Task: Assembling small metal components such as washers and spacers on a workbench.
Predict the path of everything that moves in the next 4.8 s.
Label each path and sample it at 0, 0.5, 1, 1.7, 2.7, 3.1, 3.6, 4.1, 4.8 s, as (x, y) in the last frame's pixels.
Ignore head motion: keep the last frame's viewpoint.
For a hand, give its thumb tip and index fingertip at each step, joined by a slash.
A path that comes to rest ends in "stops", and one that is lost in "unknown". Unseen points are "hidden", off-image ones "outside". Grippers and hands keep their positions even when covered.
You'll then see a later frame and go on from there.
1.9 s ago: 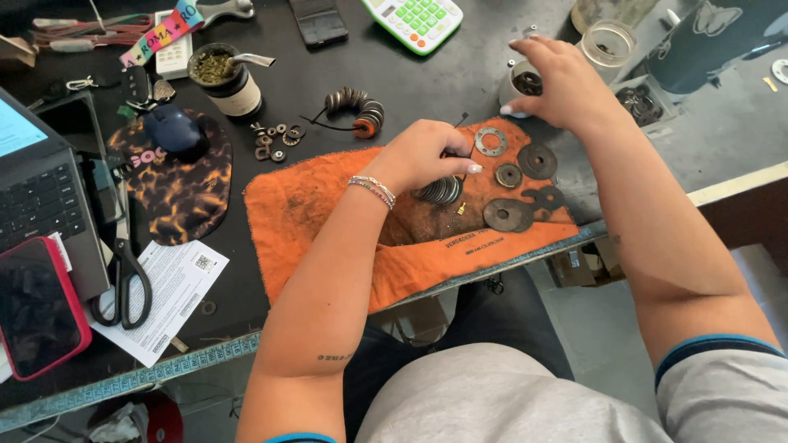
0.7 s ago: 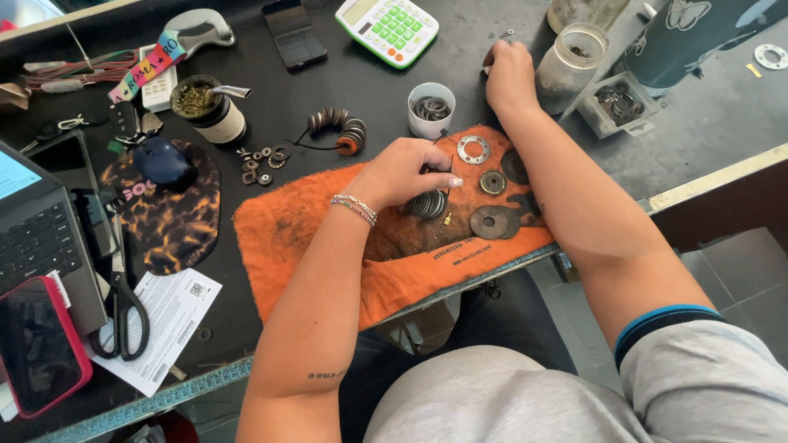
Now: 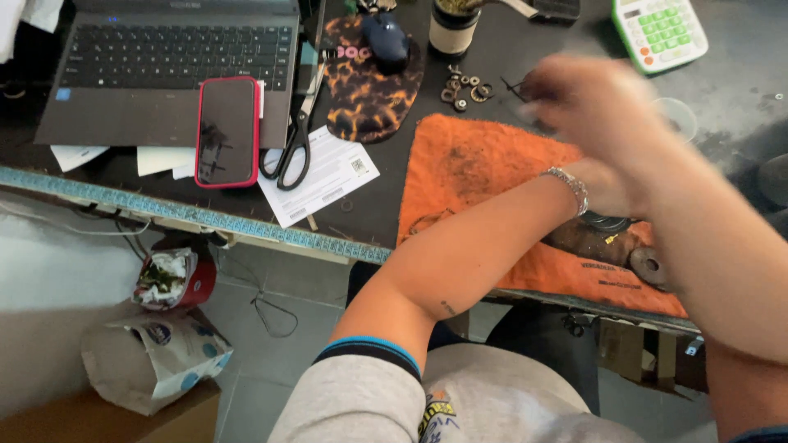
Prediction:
large dark metal washer: (737, 220) (737, 220) (737, 220) (737, 220) (737, 220) (737, 220) (737, 220) (731, 220) (753, 227)
left hand: (665, 217)/(647, 203) (662, 209)/(643, 204) (661, 222)/(657, 213) (664, 221)/(638, 209) (664, 211)/(630, 200) (655, 218)/(649, 210) (652, 217)/(650, 209) (654, 221)/(648, 211) (651, 226)/(651, 214)
right hand: (548, 106)/(544, 98) (531, 78)/(527, 67) outside (751, 92)/(754, 89) outside (706, 223)/(730, 195) (709, 241)/(739, 210) (705, 232)/(730, 208) (730, 235)/(755, 200)

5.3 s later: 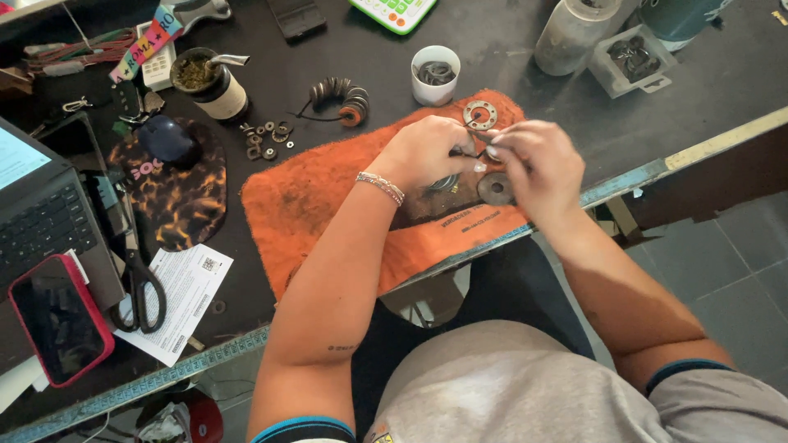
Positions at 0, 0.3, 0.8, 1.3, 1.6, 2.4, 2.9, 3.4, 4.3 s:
stack of washers on a black zip tie: (442, 182) (441, 180) (435, 177) (435, 170) (442, 161) (440, 169) (438, 166) (432, 166) (440, 172)
large dark metal washer: (488, 140) (470, 148) (467, 152) hidden hidden hidden hidden hidden hidden
large grey metal washer: (496, 188) (496, 188) (496, 188) (496, 188) (496, 188) (503, 145) (469, 139) hidden hidden
left hand: (478, 168)/(467, 157) (470, 162)/(459, 153) (463, 161)/(462, 153) (471, 150)/(472, 146) (475, 141)/(473, 139) (472, 149)/(470, 144) (464, 142)/(455, 142) (428, 144)/(452, 113) (470, 159)/(468, 152)
right hand: (492, 144)/(497, 140) (475, 165)/(478, 151) (478, 147)/(483, 141) (483, 137)/(485, 127) (489, 213)/(494, 172) (524, 118)/(519, 137) (478, 135)/(474, 133) (467, 136)/(468, 136) (511, 200)/(517, 173)

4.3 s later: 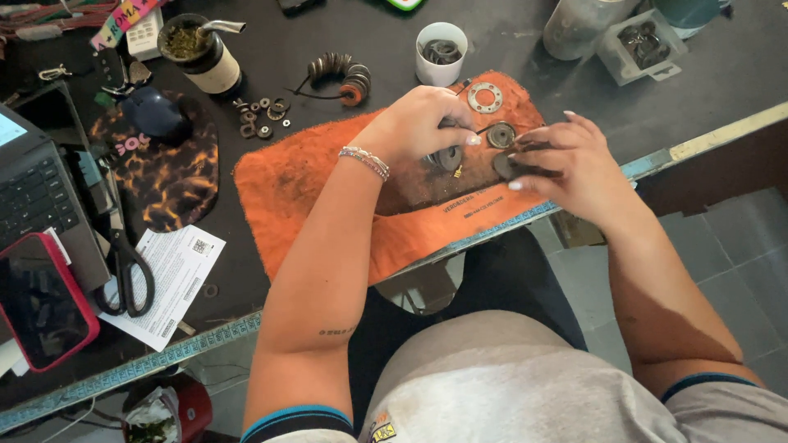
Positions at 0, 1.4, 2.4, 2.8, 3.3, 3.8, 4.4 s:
dark flat metal washer: (508, 166) (470, 131) hidden hidden hidden hidden hidden
dark forked metal plate: (540, 157) (540, 157) (540, 157) (545, 155) (572, 137) (482, 94) (468, 89)
right hand: (514, 188)/(521, 160) (476, 135)/(484, 105) (543, 179)/(568, 125) (541, 171)/(551, 142) (542, 141)/(550, 137) (490, 81)/(497, 89) (466, 60)/(455, 80)

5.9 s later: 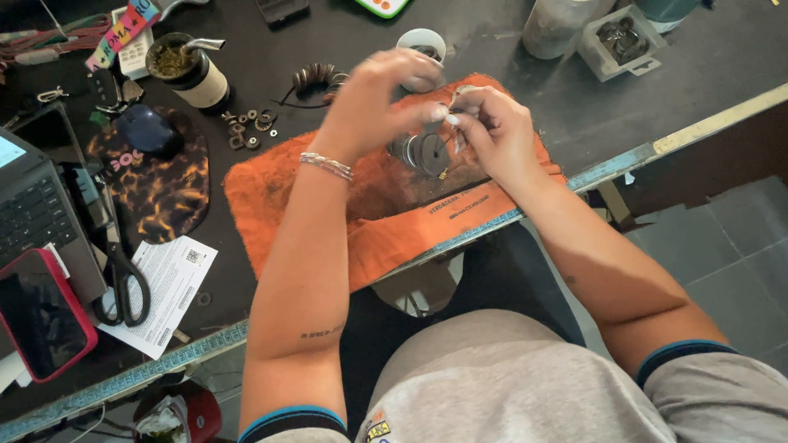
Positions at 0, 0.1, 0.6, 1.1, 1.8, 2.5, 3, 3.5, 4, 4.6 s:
dark forked metal plate: (448, 111) (434, 113) (392, 119) (403, 125) hidden hidden hidden hidden hidden hidden
small brass-rimmed metal disc: (483, 134) (483, 134) (483, 134) (483, 134) (483, 134) (483, 134) (492, 131) (516, 131) stops
thin metal ring: hidden hidden hidden hidden hidden hidden hidden (487, 134) (490, 125) (420, 55)
left hand: (450, 114)/(439, 80) (443, 128)/(451, 109) (409, 116)/(407, 97) (404, 141)/(405, 132) (457, 135)/(436, 141) (460, 128)/(437, 134) (461, 140)/(439, 139) stops
right hand: (452, 112)/(453, 112) (456, 113)/(454, 113) (457, 113)/(457, 114) (467, 110)/(468, 110) (462, 114)/(464, 110) (488, 161)/(492, 112) (478, 156)/(484, 119) (491, 143)/(494, 119) (489, 131)/(490, 120) (442, 34)/(438, 33)

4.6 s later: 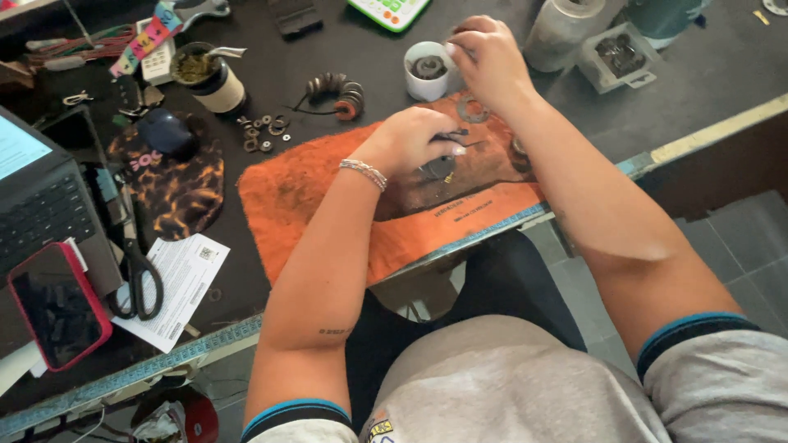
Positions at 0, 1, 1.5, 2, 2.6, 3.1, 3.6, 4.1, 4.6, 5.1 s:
stack of washers on a black zip tie: (437, 166) (438, 163) (437, 165) (424, 152) (430, 155) (433, 158) (432, 159) (427, 158) (421, 151) (413, 149)
small brass-rimmed metal disc: (520, 145) (520, 145) (520, 145) (518, 139) (522, 135) (492, 122) (463, 123) (448, 138) hidden hidden
silver perforated ring: (473, 108) (470, 46) (426, 63) stops
left hand: (461, 148)/(439, 147) (460, 146)/(449, 145) (458, 147)/(445, 147) (447, 120)/(424, 127) (455, 134)/(448, 137) (456, 138)/(440, 140) (454, 136)/(439, 138) (437, 144)/(446, 128) (409, 72)/(411, 90) (412, 104)/(410, 116)
right hand: (448, 47)/(445, 46) (472, 37)/(471, 42) (476, 41)/(466, 32) (510, 124)/(510, 113) (529, 148)/(528, 125) (511, 101)/(501, 115) (482, 112)/(475, 123) (455, 136)/(460, 128) (451, 148)/(453, 141) (428, 132)/(444, 110)

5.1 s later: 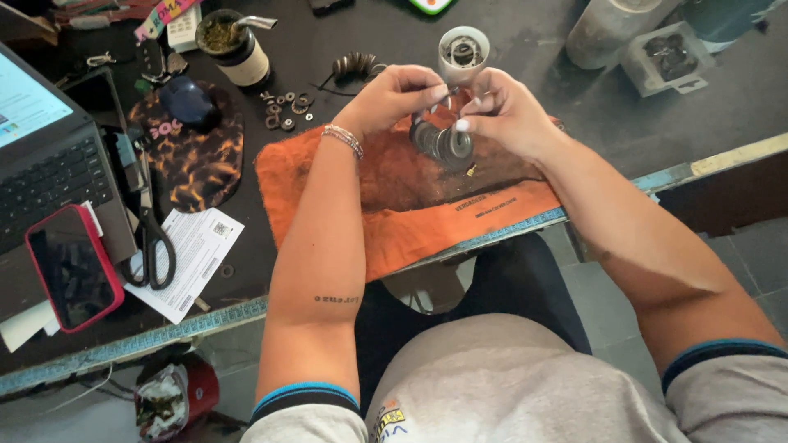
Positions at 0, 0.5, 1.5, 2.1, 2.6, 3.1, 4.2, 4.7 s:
stack of washers on a black zip tie: (441, 140) (444, 143) (450, 147) (370, 86) (371, 95) (379, 98) (364, 91) (364, 91)
left hand: (446, 93)/(442, 106) (451, 106)/(450, 114) (481, 131)/(478, 129) (379, 30)/(376, 45) (364, 36)/(359, 38) (378, 39)/(371, 42) (420, 151)/(429, 141) (426, 158)/(424, 144)
right hand: (458, 124)/(478, 101) (460, 132)/(492, 113) (483, 117)/(495, 90) (489, 102)/(500, 98) (491, 102)/(499, 91) (559, 55)/(589, 41) (576, 125)/(574, 116) (560, 123)/(565, 114)

